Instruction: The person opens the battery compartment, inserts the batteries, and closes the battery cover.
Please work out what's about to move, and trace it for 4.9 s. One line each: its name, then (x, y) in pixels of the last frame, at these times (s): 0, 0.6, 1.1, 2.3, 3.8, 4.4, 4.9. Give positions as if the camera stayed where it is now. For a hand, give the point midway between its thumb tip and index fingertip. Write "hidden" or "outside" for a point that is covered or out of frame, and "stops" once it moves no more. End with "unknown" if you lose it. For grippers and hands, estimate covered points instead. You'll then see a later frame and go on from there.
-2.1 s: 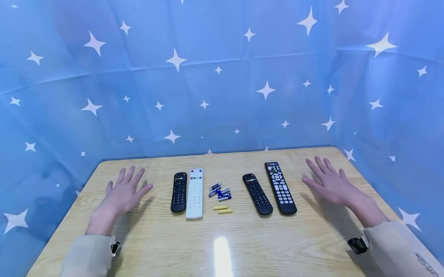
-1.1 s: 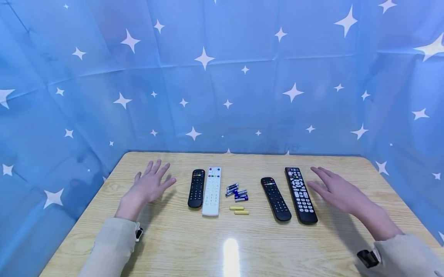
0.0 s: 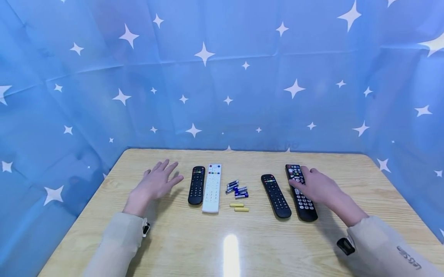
long black remote control: (301, 192) (301, 192) (302, 191) (303, 178) (295, 171) (289, 171) (284, 171)
black battery cover: hidden hidden hidden hidden (296, 192) (288, 192) (282, 193)
left hand: (185, 169) (186, 171) (188, 172) (192, 173) (197, 173) (202, 175) (209, 175)
right hand: (302, 174) (299, 178) (301, 177) (303, 160) (301, 152) (298, 151) (293, 150)

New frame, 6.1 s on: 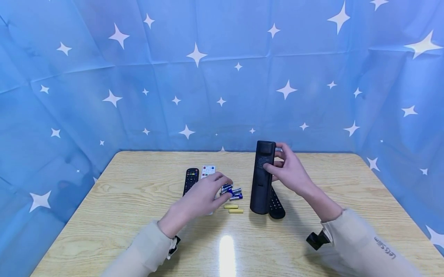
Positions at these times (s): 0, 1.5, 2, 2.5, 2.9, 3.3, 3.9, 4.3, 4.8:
long black remote control: (262, 177) (255, 179) (252, 180) (252, 179) stops
black battery cover: (259, 199) (251, 202) (249, 203) (249, 201) (249, 200) (249, 199) (249, 200) (249, 200) (248, 205)
left hand: (238, 189) (257, 194) (257, 195) (256, 195) (256, 193) (257, 192) (258, 193) (259, 194) (258, 200)
right hand: (272, 155) (265, 156) stops

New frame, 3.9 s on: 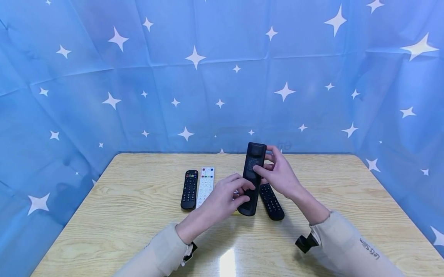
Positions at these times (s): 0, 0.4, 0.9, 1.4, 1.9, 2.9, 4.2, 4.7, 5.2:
black battery cover: (248, 202) (248, 202) (246, 206) (241, 219) (229, 226) (216, 228) stops
left hand: (257, 194) (258, 195) (257, 202) (251, 214) (240, 220) (226, 222) (236, 212) (241, 214) (241, 214)

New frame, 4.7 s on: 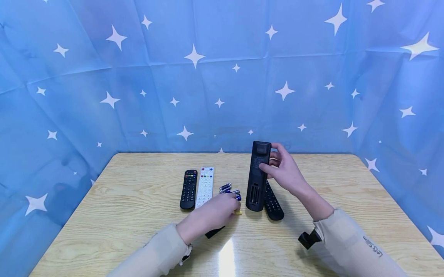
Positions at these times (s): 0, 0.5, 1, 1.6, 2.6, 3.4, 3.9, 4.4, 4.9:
yellow battery: (237, 213) (237, 214) (237, 214) (237, 211) (240, 202) (245, 198) stops
left hand: (241, 215) (241, 215) (240, 215) (239, 210) (245, 203) (252, 198) (253, 196) stops

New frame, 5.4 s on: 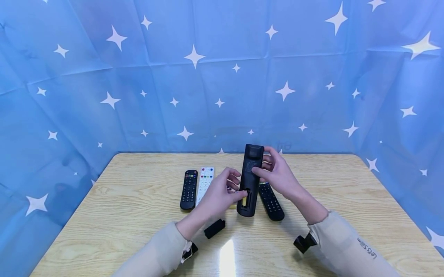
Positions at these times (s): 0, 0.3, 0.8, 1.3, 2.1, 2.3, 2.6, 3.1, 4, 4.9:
left hand: (249, 184) (250, 186) (250, 187) (250, 188) (249, 187) (249, 187) (248, 187) (249, 188) (248, 193) (240, 198)

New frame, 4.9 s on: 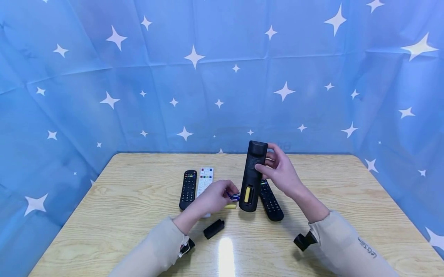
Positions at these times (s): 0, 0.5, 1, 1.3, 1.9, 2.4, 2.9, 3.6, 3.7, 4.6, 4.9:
yellow battery: (230, 206) (230, 206) (234, 206) (234, 206) hidden hidden hidden (234, 196) (235, 197) (245, 201) (245, 200)
left hand: (239, 198) (238, 204) (239, 205) (239, 207) (239, 206) (240, 199) (239, 196) (240, 199) (241, 200) (248, 207) (249, 208)

